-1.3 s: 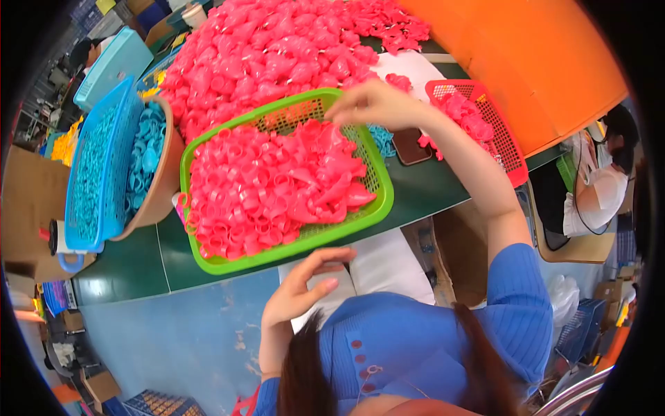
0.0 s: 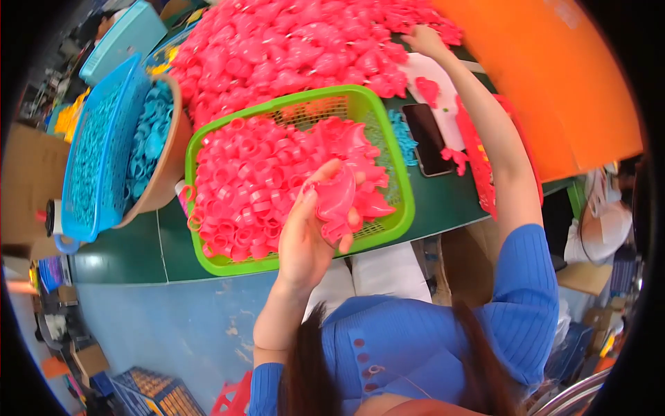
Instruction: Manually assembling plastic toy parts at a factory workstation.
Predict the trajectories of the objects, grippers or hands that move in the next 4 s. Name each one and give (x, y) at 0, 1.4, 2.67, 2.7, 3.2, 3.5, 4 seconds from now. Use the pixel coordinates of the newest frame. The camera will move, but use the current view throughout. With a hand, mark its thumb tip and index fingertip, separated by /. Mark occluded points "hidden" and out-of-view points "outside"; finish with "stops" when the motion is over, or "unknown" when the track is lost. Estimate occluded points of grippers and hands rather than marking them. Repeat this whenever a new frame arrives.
pink plastic toy shell: (336, 203) (370, 277) (385, 249) (386, 249) (367, 254) (353, 256) (350, 261)
red plastic basket of parts: (486, 161) (486, 161) (511, 163) (509, 161) (506, 143) stops
small silver metal spring: hidden (370, 256) (407, 229) (408, 229) (387, 233) (377, 231) (370, 235)
left hand: (315, 191)/(336, 164) (361, 273)/(377, 247) (371, 243)/(388, 223) (371, 243)/(388, 223) (352, 251)/(374, 233) (334, 249)/(359, 240) (329, 253)/(355, 245)
right hand: (401, 37)/(412, 37) (388, 257)/(380, 250) (476, 189)/(487, 170) (480, 189)/(491, 171) (515, 169)/(531, 166) (512, 174)/(505, 178) (510, 176)/(503, 174)

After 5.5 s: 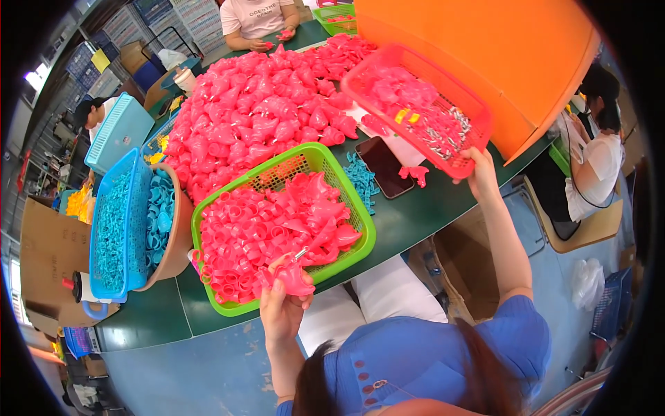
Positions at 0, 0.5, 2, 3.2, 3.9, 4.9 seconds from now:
pink plastic toy shell: (292, 278) (298, 272) (265, 281) (244, 293) stops
red plastic basket of parts: (418, 108) (419, 98) (392, 85) (316, 34) (317, 32) (310, 34)
small silver metal spring: (300, 253) (309, 248) (271, 259) (249, 271) stops
left hand: (274, 281)/(282, 257) (281, 275)/(289, 251) (245, 284)/(259, 265) (225, 297)/(235, 275) stops
right hand: (465, 150)/(462, 144) (461, 129)/(455, 128) (438, 111)/(432, 118) (331, 32)/(330, 33) (332, 31)/(332, 32) (328, 30)/(325, 33)

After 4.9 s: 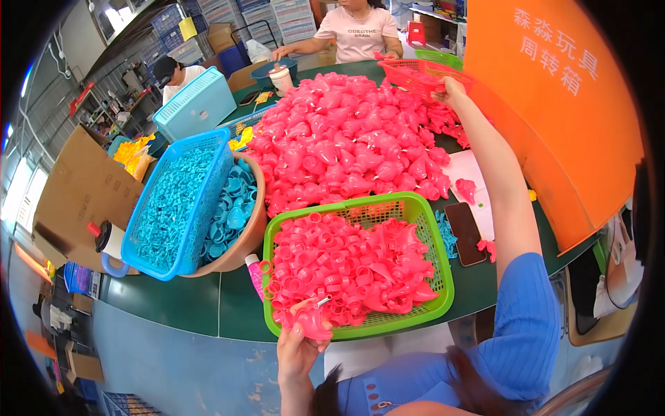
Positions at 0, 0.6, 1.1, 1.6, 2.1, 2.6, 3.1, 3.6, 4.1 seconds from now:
pink plastic toy shell: (311, 322) (342, 326) (356, 331) (343, 330) (346, 325) (378, 315) (413, 314) (413, 319) (401, 313)
red plastic basket of parts: (424, 79) (497, 168) (519, 188) (516, 185) (521, 196) (523, 209) (526, 251) (526, 251) (527, 211)
small silver metal spring: (323, 302) (357, 306) (370, 310) (356, 308) (359, 304) (392, 290) (435, 298) (431, 303) (422, 296)
left hand: (292, 322)/(306, 300) (321, 326)/(340, 309) (334, 329)/(353, 312) (323, 328)/(341, 314) (325, 323)/(343, 307) (361, 313)/(371, 288) (407, 318)/(411, 292) (405, 322)/(408, 295) (389, 318)/(397, 291)
right hand: (440, 80)/(437, 82) (527, 190)/(520, 194) (536, 218)/(532, 218) (535, 222)/(530, 221) (536, 226)/(530, 227) (542, 237)/(535, 240) (457, 292)/(448, 277) (431, 307)/(434, 303) (541, 246)/(540, 253)

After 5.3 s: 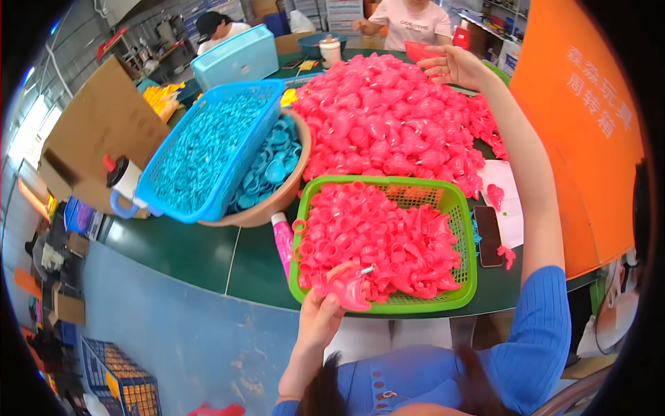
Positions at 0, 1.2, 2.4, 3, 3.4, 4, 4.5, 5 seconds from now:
pink plastic toy shell: (348, 290) (445, 309) (428, 305) (424, 304) (425, 309) (438, 317) (445, 314) (440, 313)
red plastic basket of parts: (424, 54) (480, 75) (480, 75) hidden hidden hidden hidden hidden
small silver metal spring: (367, 270) (462, 297) (447, 295) (446, 291) (443, 293) (456, 305) (460, 303) (458, 296)
left hand: (331, 293)/(341, 265) (440, 310)/(443, 286) (421, 300)/(431, 283) (410, 298)/(423, 280) (418, 308)/(423, 283) (433, 318)/(437, 293) (443, 318)/(441, 291) (438, 322)/(432, 288)
right hand: (446, 49)/(432, 54) (473, 297)/(469, 281) (455, 297)/(453, 294) (453, 292)/(448, 288) (452, 294)/(449, 288) (458, 309)/(462, 305) (463, 308)/(465, 304) (474, 260)/(476, 255)

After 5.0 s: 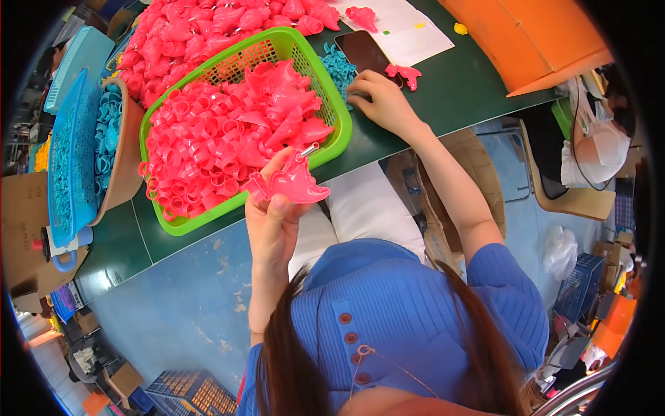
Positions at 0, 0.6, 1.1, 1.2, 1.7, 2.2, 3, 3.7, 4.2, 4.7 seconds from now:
pink plastic toy shell: (293, 182) (289, 174) (291, 185) (294, 182) (295, 166) (296, 167) (282, 163) (281, 161) (282, 166) (277, 177)
small silver metal spring: (310, 150) (296, 144) (299, 153) (300, 151) (288, 134) (286, 133) (278, 126) (294, 127) (302, 139) (305, 150)
small blue toothed insert: hidden hidden (369, 89) (376, 82) (324, 121) (301, 143) (294, 144) (302, 153) (301, 164) (293, 176)
left hand: (276, 199)/(280, 153) (292, 192)/(274, 151) (293, 202)/(274, 159) (302, 200)/(277, 158) (320, 178)/(270, 147) (327, 174)/(271, 147) (304, 174)/(262, 143) (286, 179)/(264, 140) (264, 176)/(268, 140) (246, 184)/(267, 150)
right hand: (355, 97)/(354, 90) (364, 107)/(358, 99) (372, 95)/(370, 86) (379, 88)/(375, 82) (338, 134)/(328, 124) (318, 150)/(313, 142) (324, 176)/(296, 147) (318, 181)/(307, 156) (369, 119)/(351, 117) (355, 110)/(339, 114)

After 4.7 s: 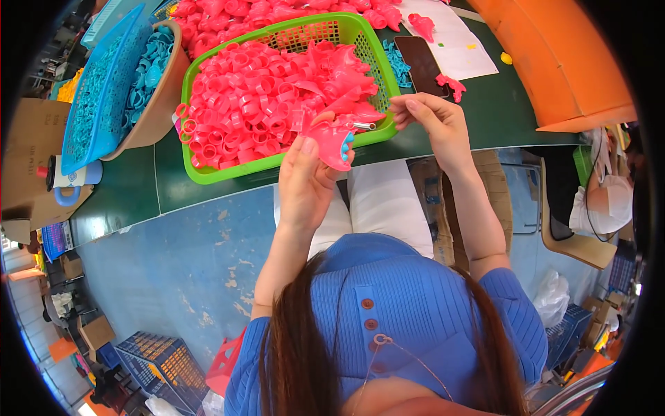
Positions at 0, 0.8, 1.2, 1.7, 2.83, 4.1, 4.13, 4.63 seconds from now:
pink plastic toy shell: (330, 144) (277, 153) (268, 163) (213, 193) (260, 145) (262, 147) (262, 148) (269, 149)
small silver metal spring: (364, 125) (311, 139) (297, 147) (232, 177) hidden hidden hidden hidden
small blue toothed insert: (346, 147) (293, 159) (284, 170) (227, 198) (279, 149) (278, 149) (277, 149) (286, 151)
left hand: (301, 141)/(324, 117) (255, 153)/(272, 127) (245, 167)/(259, 138) (195, 202)/(209, 172) (243, 150)/(250, 137) (242, 150)/(246, 136) (243, 150)/(247, 137) (253, 151)/(261, 140)
right hand: (413, 103)/(396, 104) (468, 68)/(466, 70) (234, 40)/(228, 36) (159, 73)/(155, 65) (261, 115)/(258, 109) (260, 122)/(259, 115) (260, 122)/(258, 114) (267, 127)/(267, 119)

